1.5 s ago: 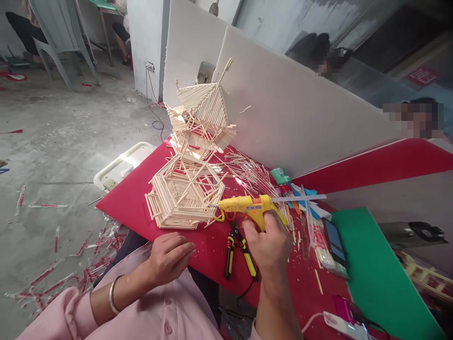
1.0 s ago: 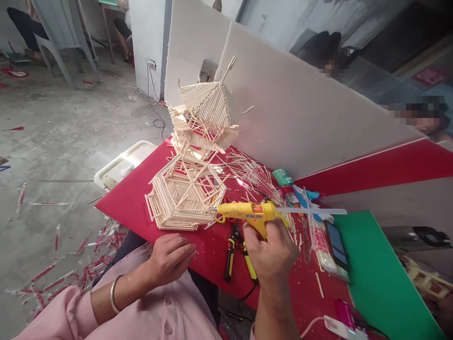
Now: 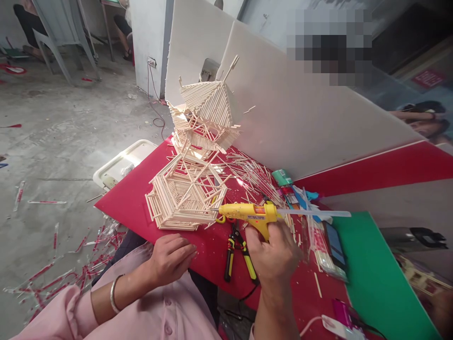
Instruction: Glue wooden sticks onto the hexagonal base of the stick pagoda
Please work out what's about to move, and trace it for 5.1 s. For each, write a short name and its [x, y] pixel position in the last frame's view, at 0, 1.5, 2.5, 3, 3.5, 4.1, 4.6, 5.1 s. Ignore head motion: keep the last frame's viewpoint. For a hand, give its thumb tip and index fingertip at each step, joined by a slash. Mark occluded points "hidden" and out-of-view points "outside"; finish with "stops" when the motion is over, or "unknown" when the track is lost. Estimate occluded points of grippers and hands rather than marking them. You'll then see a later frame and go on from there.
yellow hot glue gun: [255, 214] [263, 214] [294, 226] [302, 228] [273, 226] [266, 231] [277, 222] [246, 208]
hexagonal stick base: [187, 192] [187, 192] [190, 198] [189, 200] [180, 196] [176, 195] [174, 196] [171, 202]
left hand: [192, 252]/[196, 251] [217, 233]/[212, 222] [201, 237]/[201, 227] [180, 224]/[179, 216] [154, 205]/[163, 203] [187, 229]/[179, 218] [172, 225]/[167, 227] [148, 225]/[145, 233]
right hand: [257, 222]/[258, 223] [250, 220]/[263, 225] [267, 230]/[289, 239] [272, 231]/[294, 243] [254, 232]/[272, 246] [250, 239]/[265, 250] [257, 230]/[274, 245] [228, 219]/[251, 239]

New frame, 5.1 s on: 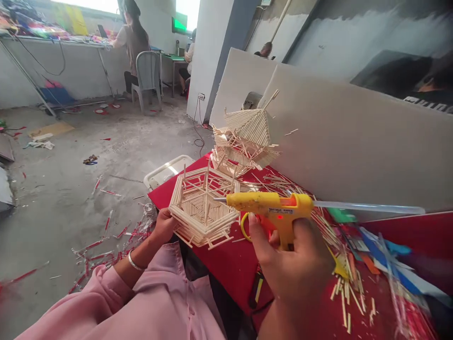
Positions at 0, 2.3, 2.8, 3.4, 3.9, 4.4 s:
yellow hot glue gun: [276, 208] [341, 136] [349, 212] [359, 301] [303, 283] [278, 251]
hexagonal stick base: [205, 205] [235, 274] [235, 209] [208, 192] [216, 200] [217, 202]
left hand: [186, 213]/[180, 222] [197, 226]/[187, 241] [193, 191]/[188, 208] [201, 211]/[198, 222] [214, 226]/[207, 234] [215, 240]/[213, 233]
right hand: [257, 214]/[279, 237] [312, 157]/[342, 156] unknown

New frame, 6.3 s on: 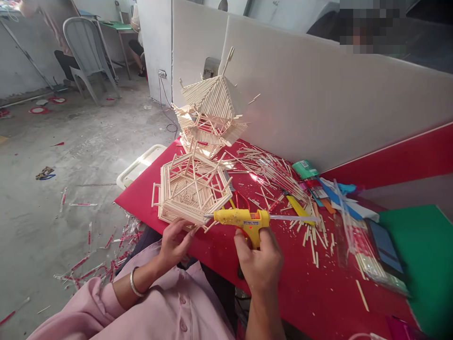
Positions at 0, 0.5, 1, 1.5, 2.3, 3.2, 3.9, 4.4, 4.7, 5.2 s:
yellow hot glue gun: [245, 221] [248, 231] [251, 237] [248, 235] [247, 229] [252, 229] [250, 228] [239, 229] [228, 225] [224, 225]
left hand: [193, 229]/[195, 229] [190, 231]/[193, 227] [187, 233]/[192, 228] [187, 233]/[192, 229] [188, 233]/[193, 229] [194, 229]/[198, 226] [195, 229]/[199, 226] [200, 237]/[206, 229] [181, 243]/[187, 244] [181, 250]/[186, 252]
right hand: [243, 229]/[247, 229] [241, 232]/[248, 239] [244, 238]/[252, 243] [244, 235]/[249, 232] [244, 230]/[248, 238] [252, 233]/[256, 239] [250, 230]/[255, 235] [238, 233]/[243, 233] [227, 229]/[229, 231] [221, 228]/[226, 227]

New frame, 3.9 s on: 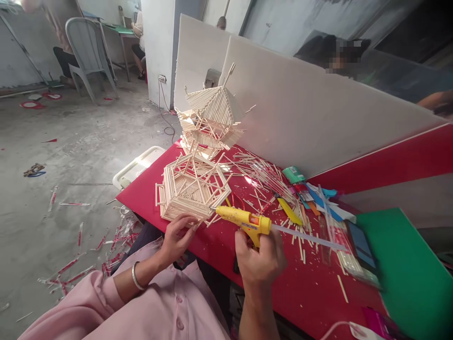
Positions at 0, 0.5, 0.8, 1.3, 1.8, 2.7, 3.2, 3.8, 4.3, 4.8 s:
yellow hot glue gun: [247, 223] [236, 223] [226, 219] [222, 219] [226, 221] [296, 266] [297, 271] stops
left hand: [196, 225]/[199, 222] [200, 232]/[206, 225] [184, 236]/[190, 236] [184, 242]/[189, 243] [186, 243]/[191, 245] [244, 274]/[249, 263] [233, 266]/[225, 269] [181, 226]/[183, 228] [206, 209]/[214, 209] [201, 207]/[209, 208]
right hand: [248, 224]/[252, 228] [237, 226]/[241, 226] [227, 222]/[230, 224] [222, 222]/[227, 220] [223, 223]/[231, 218] [295, 278]/[295, 278] [244, 246]/[240, 233] [216, 223]/[219, 222] [216, 220]/[213, 214] [211, 221]/[206, 219]

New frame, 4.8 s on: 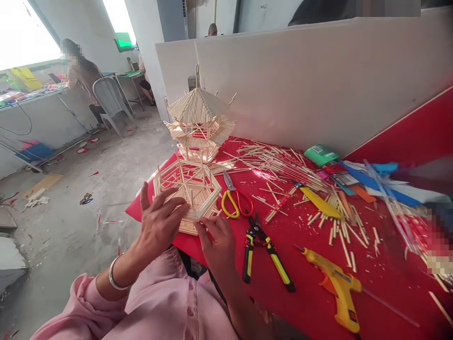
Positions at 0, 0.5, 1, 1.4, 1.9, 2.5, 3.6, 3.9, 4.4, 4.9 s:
hexagonal stick base: [188, 194] [188, 194] [188, 194] [188, 194] [188, 194] [185, 198] [180, 199] [180, 199] [180, 199] [182, 197]
left hand: [180, 209]/[190, 209] [180, 210]/[190, 212] [180, 210]/[190, 210] [181, 212]/[190, 212] [165, 229]/[161, 241] [165, 224]/[167, 220] [161, 209]/[172, 211] [163, 209]/[174, 208] [152, 211]/[156, 210] [173, 225]/[171, 219]
right hand: [198, 223]/[196, 222] [198, 223]/[195, 221] [198, 224]/[196, 222] [198, 226]/[196, 222] [195, 228]/[195, 223] [176, 238]/[176, 225] [179, 239]/[177, 225] [179, 239]/[177, 224] [180, 242]/[176, 228] [201, 229]/[206, 211]

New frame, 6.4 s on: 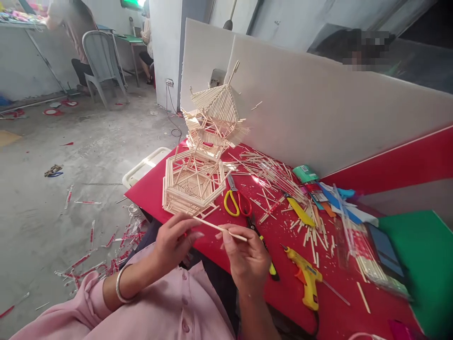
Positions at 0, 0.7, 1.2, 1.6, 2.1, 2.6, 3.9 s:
thin wooden stick: [219, 229] [196, 212] [199, 202] [193, 199] [191, 195] [192, 195] [199, 196]
left hand: [198, 233]/[199, 227] [187, 203]/[186, 214] [167, 208]/[175, 217] [168, 206]/[172, 207] [166, 197]/[152, 215] [168, 187]/[167, 177] [188, 192]/[194, 190]
right hand: [229, 237]/[231, 234] [208, 220]/[209, 218] [227, 216]/[221, 213] [211, 209]/[207, 203] [210, 206]/[207, 201] [209, 204]/[206, 200] [208, 202]/[204, 198]

